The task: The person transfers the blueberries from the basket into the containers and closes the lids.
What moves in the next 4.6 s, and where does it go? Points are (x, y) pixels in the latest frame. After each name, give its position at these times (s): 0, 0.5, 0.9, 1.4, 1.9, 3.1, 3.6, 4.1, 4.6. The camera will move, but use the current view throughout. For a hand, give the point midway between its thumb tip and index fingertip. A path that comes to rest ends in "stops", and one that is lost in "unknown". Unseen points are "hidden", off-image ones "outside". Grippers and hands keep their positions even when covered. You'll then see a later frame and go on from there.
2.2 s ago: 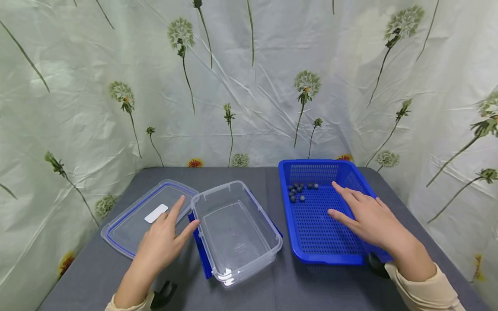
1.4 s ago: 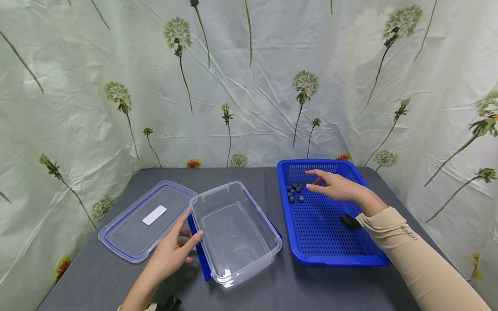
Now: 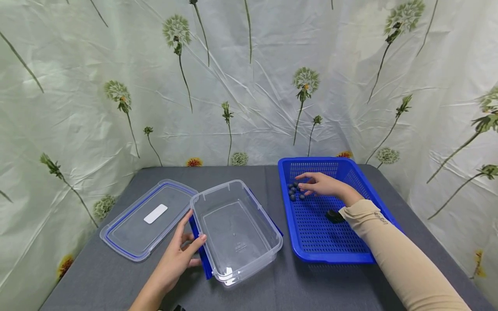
blueberry: (302, 197) (302, 197) (301, 196) (301, 196) (301, 190) (279, 180) (253, 184) (230, 190) (220, 198)
right hand: (297, 184) (300, 195) (300, 196) (299, 196) (300, 190) (279, 179) (253, 183) (228, 189) (216, 195)

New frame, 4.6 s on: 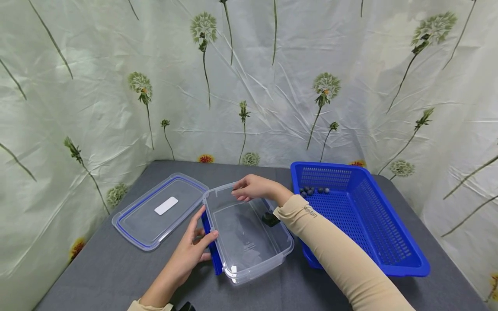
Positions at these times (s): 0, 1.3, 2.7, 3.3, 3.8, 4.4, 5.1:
blueberry: (234, 196) (219, 210) stops
right hand: (230, 192) (257, 179) (302, 189) (302, 200) (301, 200) (301, 202) (304, 193)

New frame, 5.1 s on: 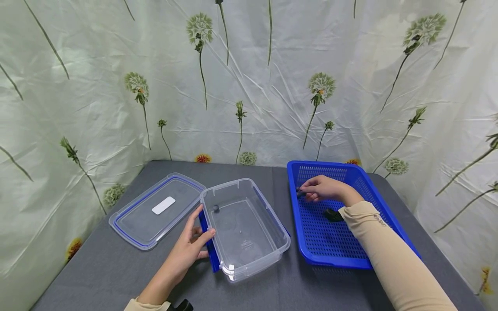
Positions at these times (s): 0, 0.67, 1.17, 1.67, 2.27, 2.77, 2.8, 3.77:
blueberry: (300, 194) (302, 183) (296, 178) (281, 175) (266, 175) (254, 178) (253, 178) (237, 196)
right hand: (300, 192) (302, 179) (293, 175) (279, 172) (263, 171) (251, 176) (250, 176) (233, 187)

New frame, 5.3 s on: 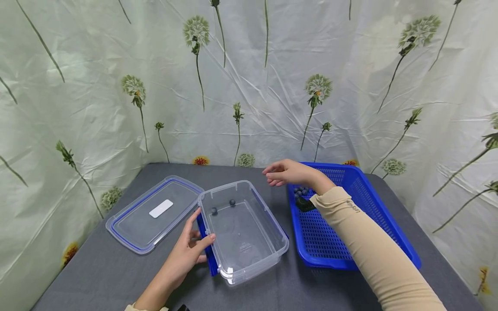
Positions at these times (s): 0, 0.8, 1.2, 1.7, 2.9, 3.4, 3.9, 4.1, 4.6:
right hand: (263, 175) (285, 173) (294, 173) (308, 176) (315, 188) (314, 189) (312, 189) (309, 189) (307, 188)

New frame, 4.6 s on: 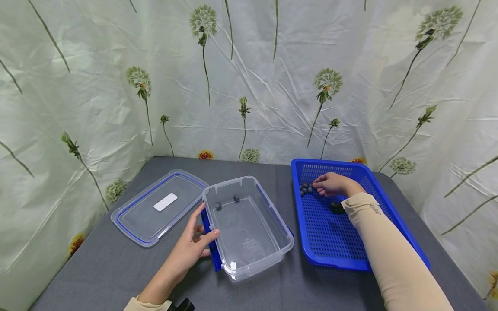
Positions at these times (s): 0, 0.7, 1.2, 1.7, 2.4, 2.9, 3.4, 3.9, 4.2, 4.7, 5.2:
blueberry: (314, 187) (317, 182) (316, 179) (312, 174) (299, 168) (282, 169) (262, 177) (245, 186) (236, 195) (227, 202) (227, 202)
right hand: (313, 186) (316, 181) (315, 178) (311, 173) (299, 166) (282, 168) (261, 175) (244, 185) (235, 193) (231, 196) (240, 189)

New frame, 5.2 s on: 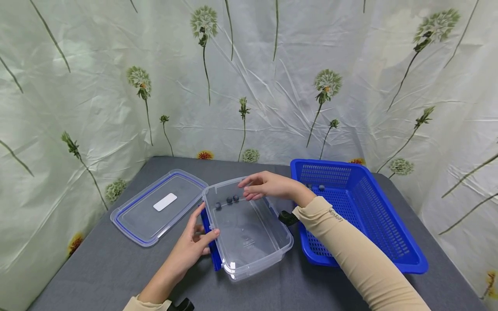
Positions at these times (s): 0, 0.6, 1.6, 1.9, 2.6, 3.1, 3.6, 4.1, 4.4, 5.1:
right hand: (240, 189) (261, 179) (304, 168) (313, 169) (319, 181) (320, 188) stops

